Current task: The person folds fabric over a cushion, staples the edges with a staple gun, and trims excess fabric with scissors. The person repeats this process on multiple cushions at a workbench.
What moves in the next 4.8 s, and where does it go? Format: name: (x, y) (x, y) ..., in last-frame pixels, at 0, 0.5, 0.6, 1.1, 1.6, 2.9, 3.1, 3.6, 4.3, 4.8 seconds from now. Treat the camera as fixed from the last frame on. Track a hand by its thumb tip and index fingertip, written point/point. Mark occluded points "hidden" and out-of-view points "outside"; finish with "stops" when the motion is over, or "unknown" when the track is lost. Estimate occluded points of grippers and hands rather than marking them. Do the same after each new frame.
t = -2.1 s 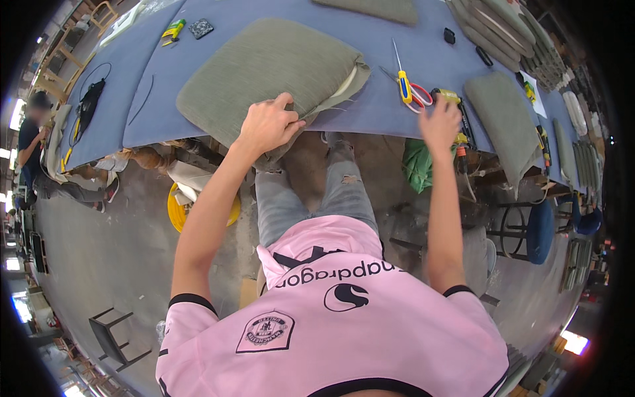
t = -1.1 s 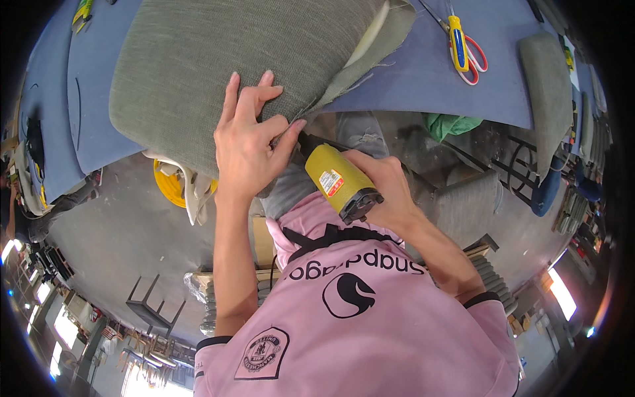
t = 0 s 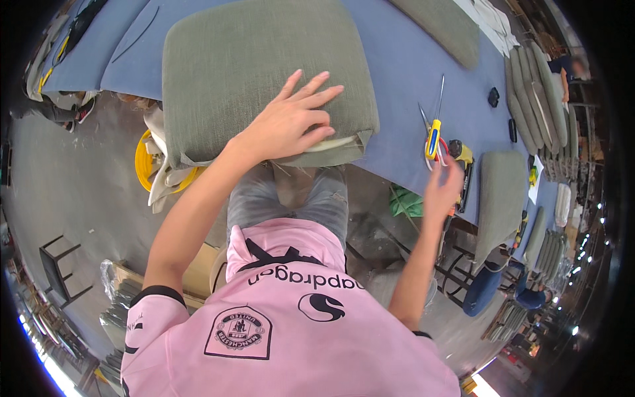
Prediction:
green fabric-covered cushion: (266, 79) (269, 79) (271, 74) (274, 76) (282, 86) (291, 77) (299, 74) (307, 74) stops
yellow and black staple gun: (461, 171) (461, 171) (461, 171) (461, 171) (456, 183) (366, 205) (374, 189) (373, 168) (368, 173) (358, 174)
left hand: (326, 130)/(316, 128) (320, 148)/(311, 137) (315, 163)/(310, 143) (333, 139)/(318, 131) (329, 136)/(305, 130) (361, 141)/(357, 127) (363, 130)/(353, 120) (365, 130)/(357, 122) (348, 130)/(343, 124) (337, 130)/(334, 123)
right hand: (437, 163)/(448, 157) (336, 156)/(326, 178) (332, 152)/(327, 174) (444, 175)/(471, 167) (433, 188)/(438, 181) (352, 222)/(369, 200) (351, 201)/(376, 180) (353, 193)/(374, 168) (350, 195)/(366, 170) (344, 197)/(360, 171)

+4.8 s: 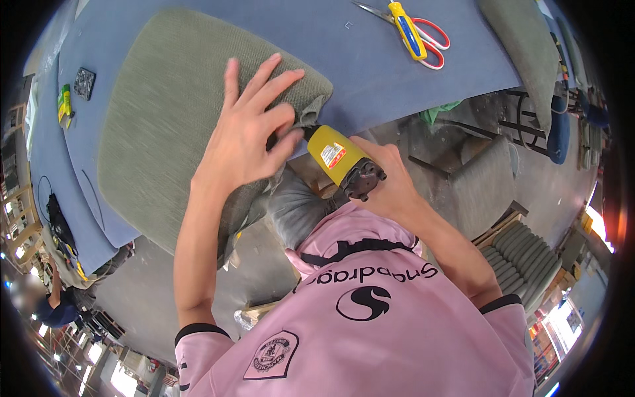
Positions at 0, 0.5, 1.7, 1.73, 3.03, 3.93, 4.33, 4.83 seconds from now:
green fabric-covered cushion: (198, 124) (199, 124) (197, 132) (197, 133) (198, 138) (191, 142) (193, 154) (190, 141)
yellow and black staple gun: (343, 162) (335, 166) (330, 176) (328, 176) (321, 189) (312, 193) (308, 191) (302, 204)
left hand: (285, 128)/(273, 131) (282, 132)/(268, 136) (278, 136)/(266, 145) (278, 135)/(266, 144) (266, 154)/(259, 160) (257, 171)/(250, 175) (253, 173)/(242, 181) (257, 170)/(244, 178)
right hand: (353, 184)/(346, 146) (347, 189)/(338, 160) (339, 197)/(326, 166) (339, 196)/(327, 165) (332, 207)/(322, 176) (322, 212)/(314, 186) (320, 215)/(309, 183) (316, 214)/(308, 190)

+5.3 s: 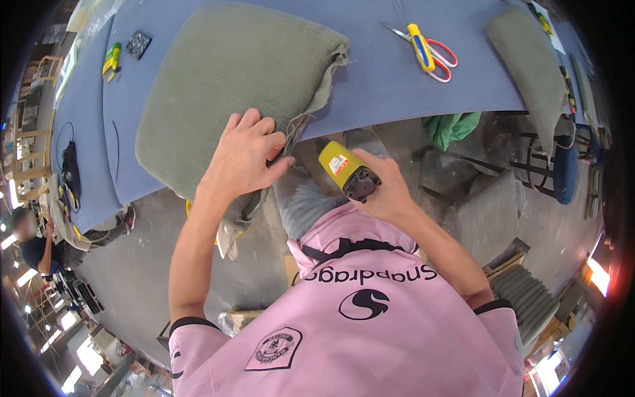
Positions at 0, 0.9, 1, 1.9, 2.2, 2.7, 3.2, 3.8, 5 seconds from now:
green fabric-covered cushion: (236, 99) (234, 114) (233, 115) (233, 114) (236, 117) (237, 88) (245, 87) (243, 83) (245, 92)
yellow and black staple gun: (347, 171) (322, 193) (322, 193) (313, 200) (312, 208) (370, 174) (351, 168) (343, 163) (345, 183)
left hand: (284, 154)/(266, 154) (283, 150)/(266, 151) (285, 151)/(268, 152) (267, 176)/(248, 176) (264, 181)/(247, 177) (307, 129)/(288, 135) (298, 140)/(280, 142) (302, 143)/(284, 146) (296, 157)/(278, 156)
right hand: (348, 191)/(347, 157) (323, 213)/(318, 180) (324, 210)/(321, 178) (318, 220)/(309, 193) (320, 223)/(309, 197) (365, 200)/(371, 161) (360, 185)/(350, 155) (357, 179)/(350, 152) (355, 198)/(346, 174)

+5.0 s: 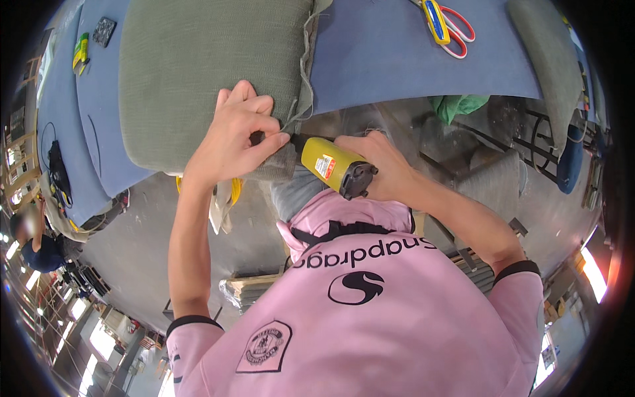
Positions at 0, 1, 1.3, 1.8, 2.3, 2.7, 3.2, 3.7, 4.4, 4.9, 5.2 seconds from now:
green fabric-covered cushion: (213, 71) (215, 65) (221, 69) (219, 50) (216, 15) (314, 84) (316, 90) (322, 75) (123, 15) (78, 164) (78, 164)
yellow and black staple gun: (335, 166) (332, 178) (333, 172) (509, 97) (504, 46) stops
left hand: (278, 143)/(257, 142) (269, 164)/(246, 165) (274, 164)/(255, 161) (264, 171)/(265, 135) unknown
right hand: (346, 186)/(337, 159) (344, 202)/(331, 168) (343, 199)/(332, 158) (486, 100)/(494, 86) (495, 17)/outside (400, 29)/(430, 7) (395, 29)/(421, 1) outside unknown

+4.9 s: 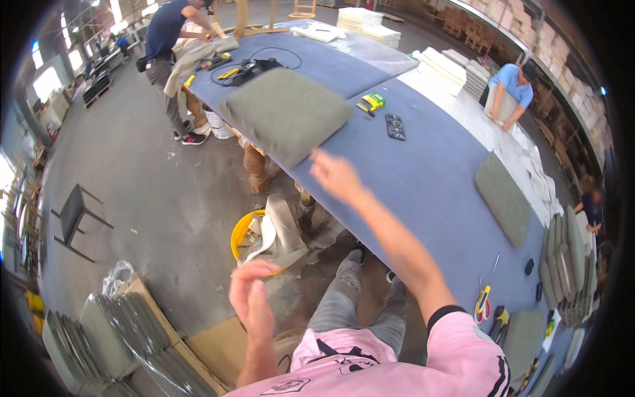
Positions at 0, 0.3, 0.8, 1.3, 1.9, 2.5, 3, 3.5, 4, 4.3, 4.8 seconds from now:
green fabric-covered cushion: (503, 198) (503, 198) (503, 198) (503, 198) (503, 198) (498, 185) (516, 239) (404, 209) (398, 207) (385, 209) (396, 222)
left hand: (260, 285)/(264, 274) (273, 375)/(317, 357) unknown
right hand: (316, 176)/(315, 163) (326, 314)/(322, 310) (394, 317)/(390, 313) (400, 340)/(396, 335) (516, 252)/(522, 251) (524, 207)/(520, 212) (556, 250)/(562, 223) (520, 334)/(521, 319) unknown

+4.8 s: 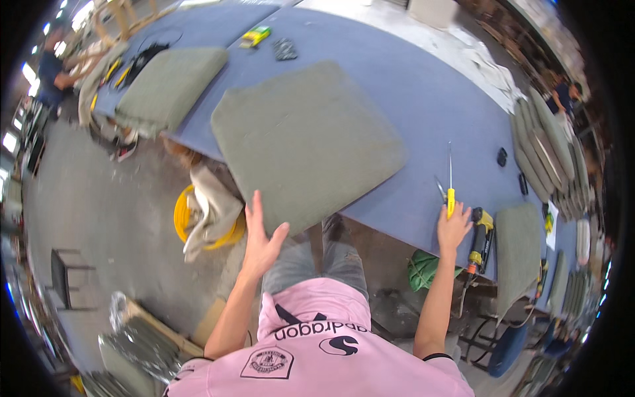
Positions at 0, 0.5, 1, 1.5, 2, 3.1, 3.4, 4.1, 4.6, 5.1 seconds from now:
green fabric-covered cushion: (306, 144) (303, 141) (298, 142) (297, 138) (298, 134) (322, 170) (324, 168) (325, 171) (332, 165) (329, 160)
long screwdriver with yellow and blue handle: (451, 193) (333, 174) (315, 157) (312, 146) (317, 165) (380, 268) (383, 266) (383, 247) (383, 254) (383, 242)
left hand: (280, 222)/(254, 189) (256, 156)/(242, 138) (257, 156)/(244, 139) (260, 157)/(245, 137) (260, 158)/(243, 142) (292, 201)/(275, 167) stops
right hand: (444, 208)/(458, 201) (354, 194)/(349, 171) (337, 172)/(329, 150) (338, 164)/(325, 140) (333, 179)/(330, 162) (395, 280)/(389, 269) (399, 275)/(394, 270) (388, 275)/(384, 258) (391, 267)/(388, 256) (394, 255)/(392, 245)

